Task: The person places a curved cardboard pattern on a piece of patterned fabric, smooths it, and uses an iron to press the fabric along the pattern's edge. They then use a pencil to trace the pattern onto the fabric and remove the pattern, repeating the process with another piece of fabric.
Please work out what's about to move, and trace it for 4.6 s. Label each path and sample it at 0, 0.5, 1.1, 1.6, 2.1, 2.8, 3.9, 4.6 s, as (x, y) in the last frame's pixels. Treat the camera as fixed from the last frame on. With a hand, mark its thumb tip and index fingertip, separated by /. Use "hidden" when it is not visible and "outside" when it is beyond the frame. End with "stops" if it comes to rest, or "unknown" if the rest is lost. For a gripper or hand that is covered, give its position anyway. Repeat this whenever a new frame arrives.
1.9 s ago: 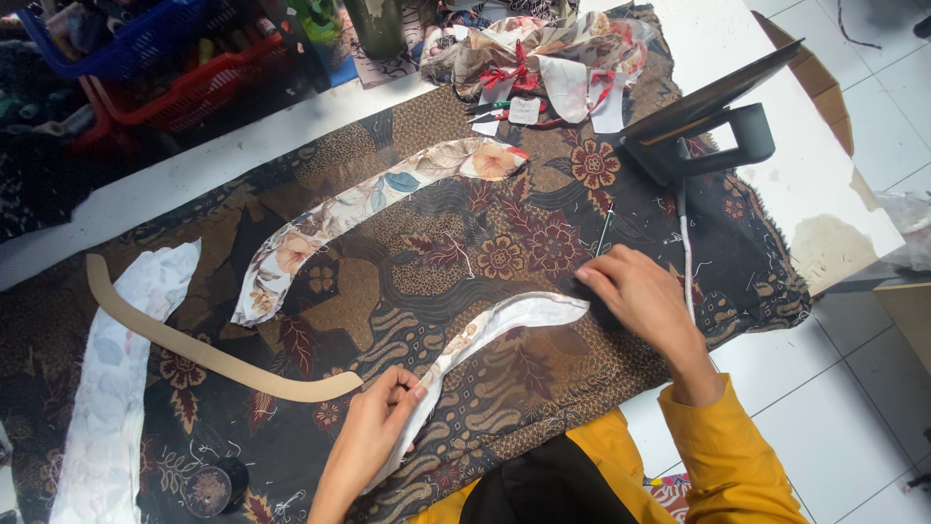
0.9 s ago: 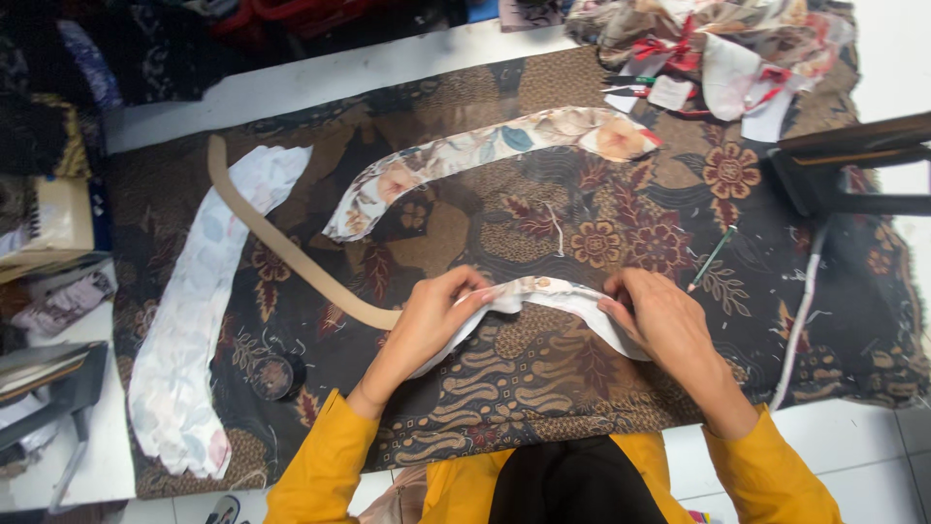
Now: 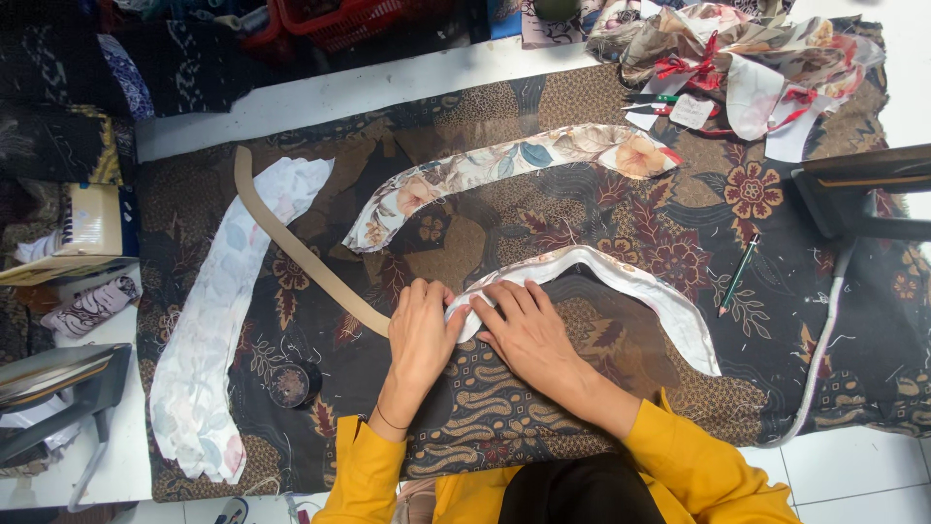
curved floral fabric strip: (579, 255) (581, 257) (574, 257) (575, 257) (491, 311) (502, 160) (535, 154) (511, 160)
left hand: (465, 307)/(447, 300) (459, 319)/(464, 301) (573, 337)/(584, 316) (580, 331)/(574, 299) (471, 362)/(480, 343) (399, 182)/(396, 168) (521, 210)/(526, 147) (484, 234)/(475, 158)
right hand: (480, 333)/(474, 295) (561, 316)/(558, 297) (641, 311)/(662, 288) (583, 365)/(572, 324) (541, 328)/(530, 315) (561, 141)/(568, 134) (599, 132)/(610, 126) (536, 197)/(552, 122)

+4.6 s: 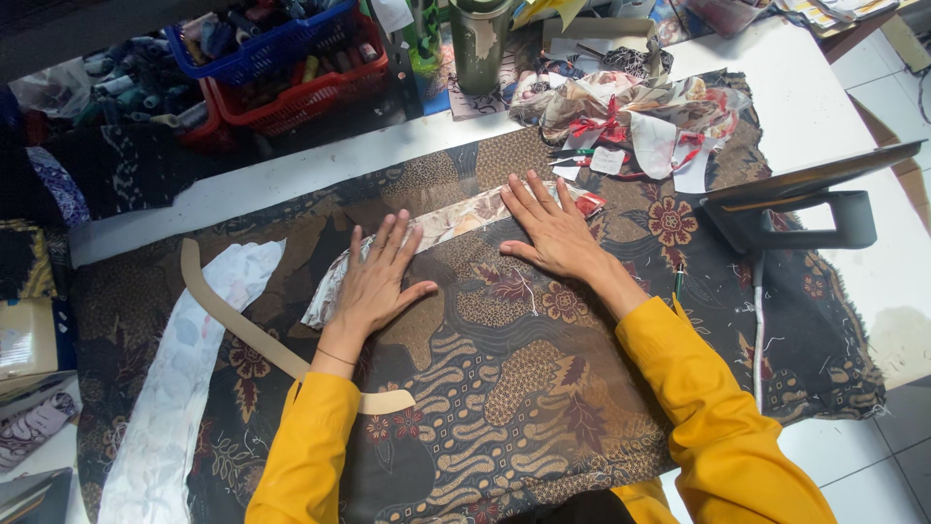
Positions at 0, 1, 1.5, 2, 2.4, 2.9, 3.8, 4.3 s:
curved floral fabric strip with white backing: hidden hidden (192, 380) (149, 367) (357, 322) (529, 336) (535, 353) (536, 354)
left hand: (444, 287)/(425, 217) (343, 286)/(335, 283) (221, 317)/(185, 321) (130, 315)/(135, 326) (372, 378)/(377, 350) (416, 407)/(410, 392) (425, 405)/(406, 385) (476, 445)/(412, 376)
right hand: (488, 246)/(492, 177) (553, 251)/(570, 174) (639, 293)/(664, 225) (622, 312)/(642, 247) (537, 382)/(531, 311) (614, 310)/(619, 304) (582, 331)/(583, 309) (520, 395)/(516, 337)

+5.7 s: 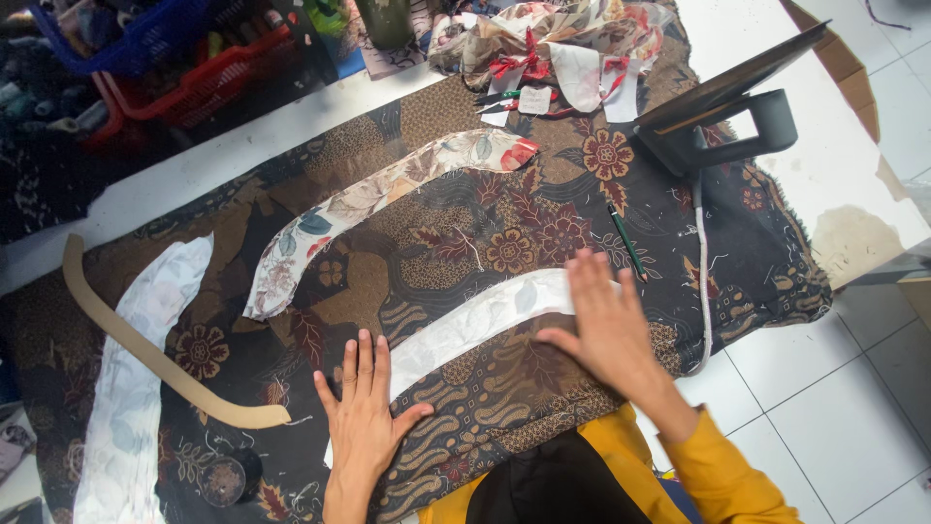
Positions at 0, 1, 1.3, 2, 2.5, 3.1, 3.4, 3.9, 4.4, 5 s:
curved cardboard pattern: (150, 357) (157, 359) (132, 369) (301, 473) (441, 349) (448, 338) (446, 332) (460, 330) stops
left hand: (432, 406)/(378, 341) (241, 355)/(156, 365) (197, 360)/(151, 355) (531, 402)/(470, 363) (506, 386)/(466, 351) (510, 395)/(443, 348) (499, 405)/(432, 358) (469, 414)/(414, 369) (464, 418)/(409, 374) (492, 405)/(428, 364)
right hand: (541, 335)/(578, 260) (597, 304)/(615, 252) (573, 312)/(581, 266) (540, 336)/(518, 316) (564, 284)/(556, 266) (592, 272)/(596, 244) (570, 314)/(574, 273) (510, 375)/(535, 300) (509, 372)/(540, 296) (534, 363)/(559, 290)

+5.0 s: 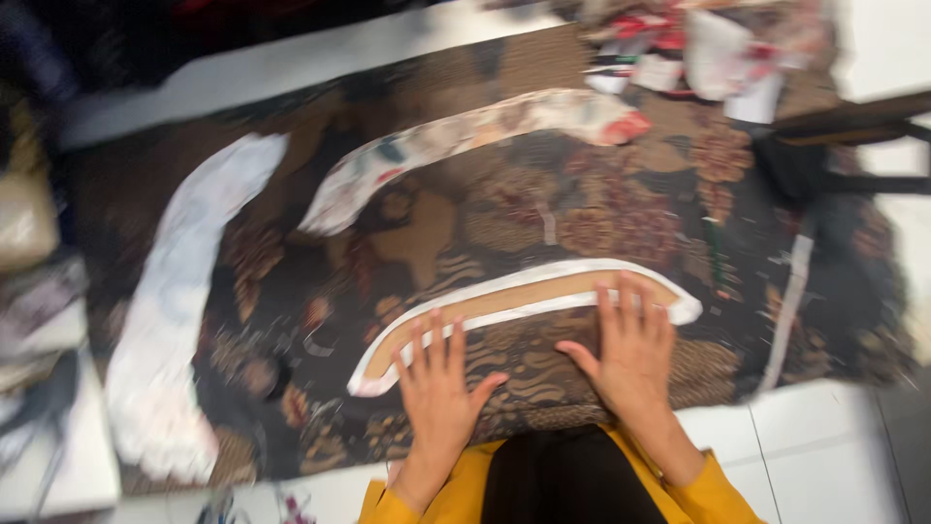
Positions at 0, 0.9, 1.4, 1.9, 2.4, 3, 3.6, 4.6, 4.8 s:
round dark metal weight: (262, 377) (262, 377) (267, 374) (323, 347) (477, 312) (442, 318) stops
left hand: (506, 375)/(455, 319) (507, 361)/(459, 312) (303, 373)/(257, 346) (368, 351)/(321, 314) (487, 329)/(467, 283) (448, 336)/(422, 295) (514, 326)/(520, 290) (559, 294)/(580, 277) (582, 299)/(598, 281)
right hand: (558, 346)/(605, 283) (588, 337)/(622, 276) (577, 339)/(612, 277) (574, 337)/(610, 275) (549, 341)/(585, 281) (543, 349)/(580, 287) (527, 345)/(567, 284) (645, 312)/(653, 292) (625, 321)/(632, 302)

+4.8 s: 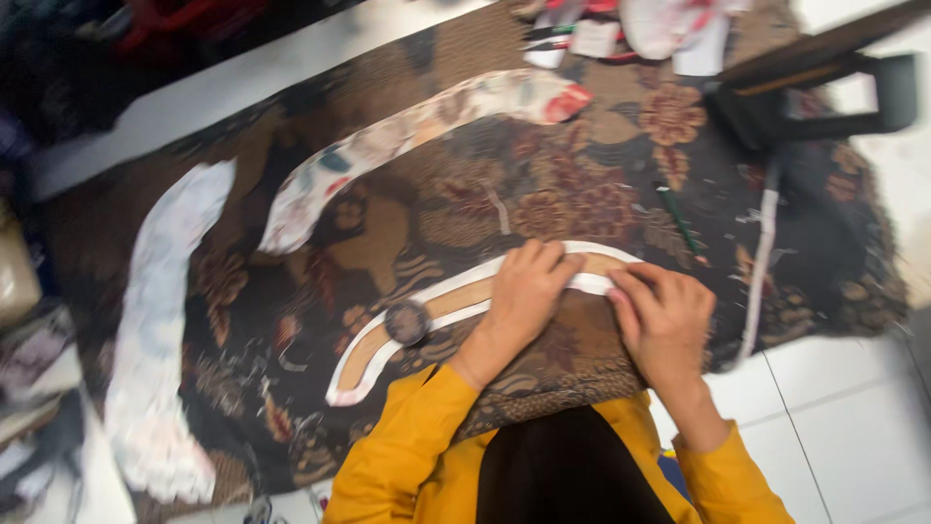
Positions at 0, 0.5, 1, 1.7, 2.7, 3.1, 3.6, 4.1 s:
left hand: (566, 279)/(581, 258) (588, 307)/(573, 260) (593, 366)/(538, 283) (598, 367)/(549, 278) (558, 334)/(529, 273) (562, 271)/(574, 263) (571, 254)/(589, 230) (413, 368)/(365, 345)
right hand: (612, 295)/(616, 275) (633, 269)/(633, 253) (630, 281)/(616, 251) (626, 283)/(609, 253) (607, 283)/(602, 260) (638, 267)/(639, 254) (623, 280)/(631, 253) (575, 293)/(584, 257)

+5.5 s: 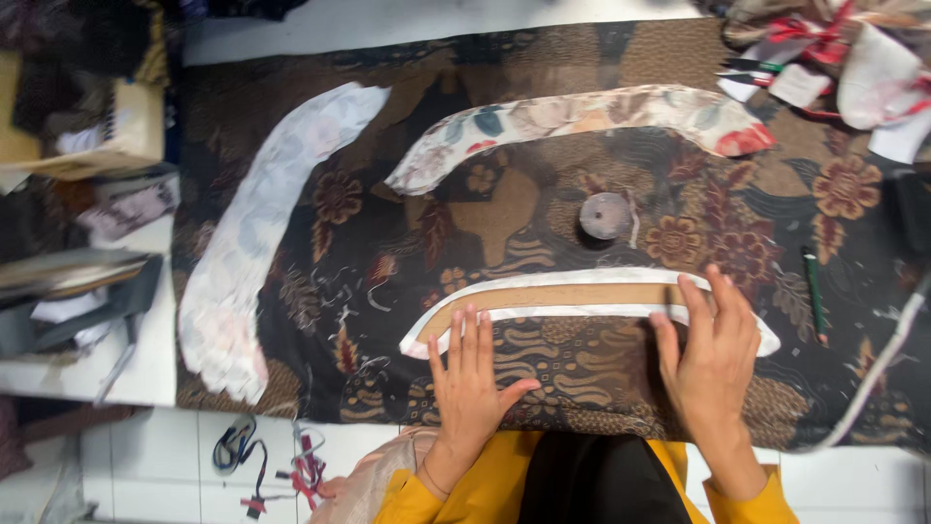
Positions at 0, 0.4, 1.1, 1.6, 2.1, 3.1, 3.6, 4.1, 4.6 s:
round dark metal weight: (605, 217) (605, 217) (605, 217) (605, 217) (605, 217) (606, 218) (605, 217) (596, 217) (523, 298)
left hand: (540, 383)/(481, 315) (499, 381)/(448, 317) (485, 379)/(433, 317) (496, 382)/(442, 319) (547, 384)/(486, 318) (560, 385)/(499, 316) (523, 383)/(467, 321) (525, 379)/(467, 317) (537, 381)/(478, 317)
right hand: (653, 317)/(684, 278) (593, 351)/(650, 308) (580, 351)/(635, 306) (592, 353)/(646, 311) (643, 352)/(691, 310) (610, 244)/(640, 182) (562, 285)/(591, 229) (569, 239)/(597, 187) (515, 323)/(524, 272)

